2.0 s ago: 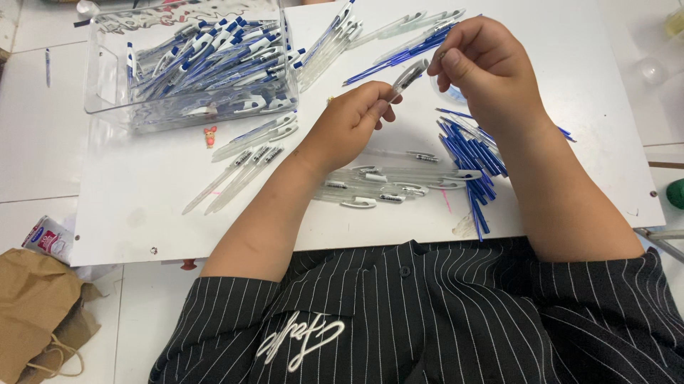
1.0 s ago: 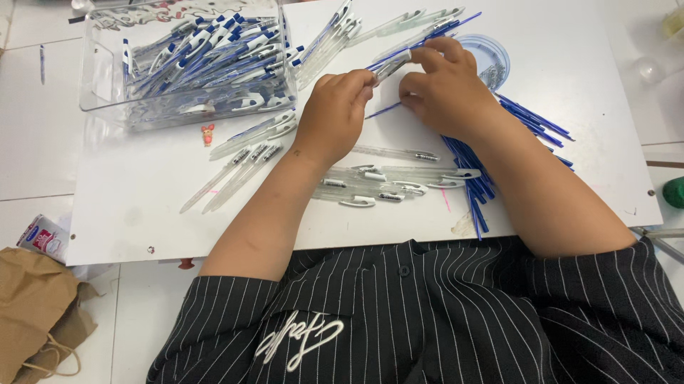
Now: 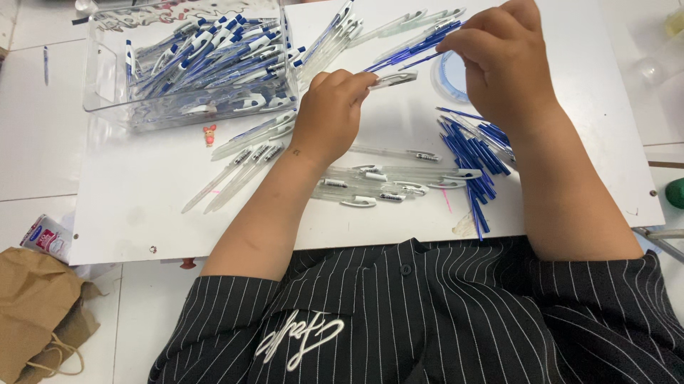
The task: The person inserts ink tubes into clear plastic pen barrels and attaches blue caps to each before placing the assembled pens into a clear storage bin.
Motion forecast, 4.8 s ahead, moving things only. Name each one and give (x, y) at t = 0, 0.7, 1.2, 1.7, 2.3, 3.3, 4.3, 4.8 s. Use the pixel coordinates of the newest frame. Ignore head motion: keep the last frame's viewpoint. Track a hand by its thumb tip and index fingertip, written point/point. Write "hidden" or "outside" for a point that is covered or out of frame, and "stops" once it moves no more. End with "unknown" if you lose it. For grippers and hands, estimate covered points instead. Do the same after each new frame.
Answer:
clear pen barrel with white clip: (374, 84) (381, 85) (369, 67) (377, 80) (378, 89) (380, 82) (388, 98) (392, 95)
blue pen cap: hidden hidden hidden hidden (461, 138) (432, 63) (430, 87) (429, 80)
left hand: (355, 93)/(376, 86) (365, 94)/(378, 87) (363, 82)/(371, 75) (363, 97)/(374, 91) (367, 99)/(373, 100) (364, 95)/(377, 91) (377, 105)/(390, 93) (382, 103)/(395, 97)
right hand: (467, 35)/(440, 49) (452, 44)/(422, 60) outside (503, 94)/(506, 97) (466, 142)/(469, 138) (438, 66)/(431, 67) (432, 76)/(414, 78) (439, 76)/(415, 49)

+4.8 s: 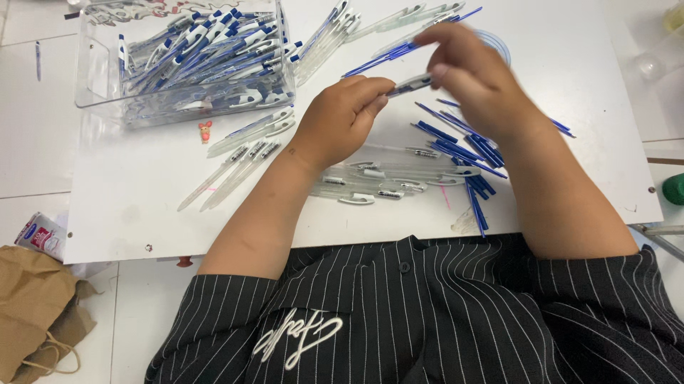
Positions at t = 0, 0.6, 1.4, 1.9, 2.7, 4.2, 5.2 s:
clear pen barrel with white clip: (392, 92) (384, 81) (389, 86) (391, 87) (384, 77) hidden hidden
clear pen barrel with white clip: (399, 150) (399, 150) (399, 150) (399, 150) (399, 150) (380, 115) (376, 92)
blue pen cap: (430, 76) (429, 66) hidden hidden (434, 53) hidden hidden
left hand: (382, 99)/(394, 93) (370, 92)/(382, 80) (374, 96)/(387, 82) (375, 98)/(390, 86) (370, 89)/(382, 76) (365, 114)/(367, 125) (359, 103)/(357, 106)
right hand: (440, 72)/(416, 44) (440, 66)/(439, 70) (440, 54)/(441, 94) (437, 48)/(445, 98) (463, 29)/(452, 67) (446, 101)/(448, 99) (489, 66)/(474, 70)

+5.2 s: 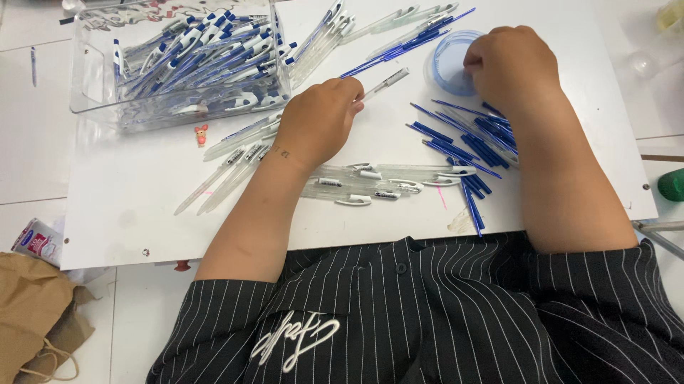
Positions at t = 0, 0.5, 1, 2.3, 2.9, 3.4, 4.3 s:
clear pen barrel with white clip: (371, 92) (380, 90) (385, 91) (382, 87) (376, 80) (372, 70) (388, 87)
thin blue ink tube: (439, 119) (439, 119) (439, 119) (439, 119) (424, 99) (479, 45) (451, 27)
small metal spring: hidden (462, 32) (426, 59) (418, 52) hidden hidden hidden
left hand: (355, 103)/(352, 106) (362, 102)/(365, 105) (365, 103)/(371, 103) (364, 101)/(368, 102) (363, 98)/(361, 98) (362, 90)/(372, 87) (376, 108)/(376, 106)
right hand: (483, 65)/(468, 69) (465, 35)/(465, 35) (434, 47)/(440, 42) (423, 61)/(419, 51) (419, 89)/(416, 96) (449, 42)/(443, 23) (422, 62)/(424, 84)

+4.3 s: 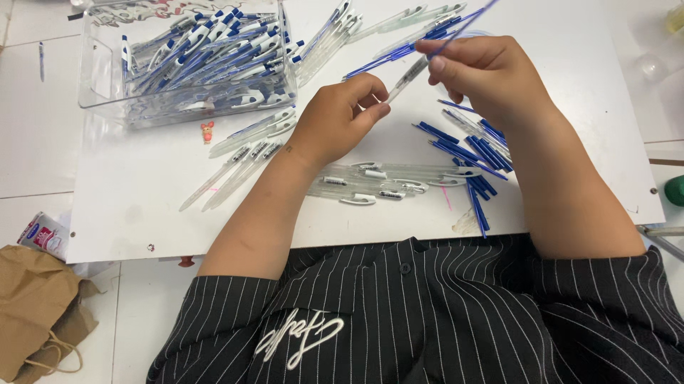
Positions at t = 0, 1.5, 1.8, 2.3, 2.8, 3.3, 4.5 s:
clear pen barrel with white clip: (398, 87) (384, 84) (384, 86) (385, 93) (385, 81) (384, 88) (239, 17)
blue pen cap: hidden (461, 35) (438, 58) (442, 67) (433, 70) (423, 79) hidden
left hand: (384, 108)/(384, 106) (373, 100)/(369, 94) (374, 100)/(370, 94) (378, 104)/(384, 90) (369, 91)/(379, 83) (372, 98)/(384, 87) (228, 35)/(235, 11)
right hand: (431, 63)/(433, 85) (485, 35)/(469, 26) (460, 52)/(449, 51) (456, 54)/(448, 60) (444, 61)/(424, 59) (428, 73)/(407, 68) (497, 26)/(483, 9)

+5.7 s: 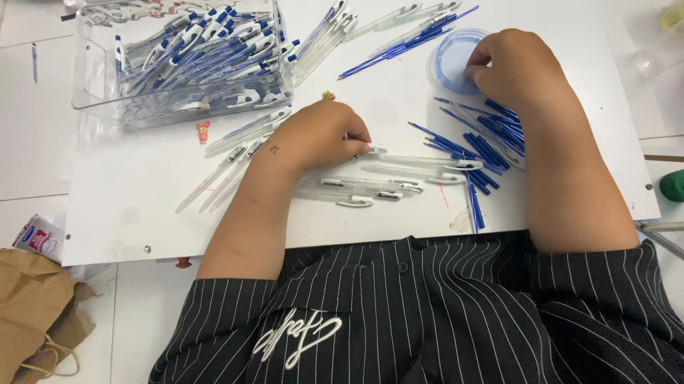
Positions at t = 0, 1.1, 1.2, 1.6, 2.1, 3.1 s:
clear pen barrel with white clip: (351, 150) (351, 115) (351, 115) (354, 112) (354, 111) (355, 119)
left hand: (362, 147)/(363, 154) (358, 116)/(352, 119) (359, 115)/(352, 118) (361, 112)/(355, 114) (359, 112)/(354, 114) (361, 118)/(355, 120)
right hand: (476, 70)/(471, 72) (499, 62)/(481, 63) (489, 58)/(481, 63) (463, 65)/(472, 52) (498, 39)/(486, 45) (491, 58)/(486, 56)

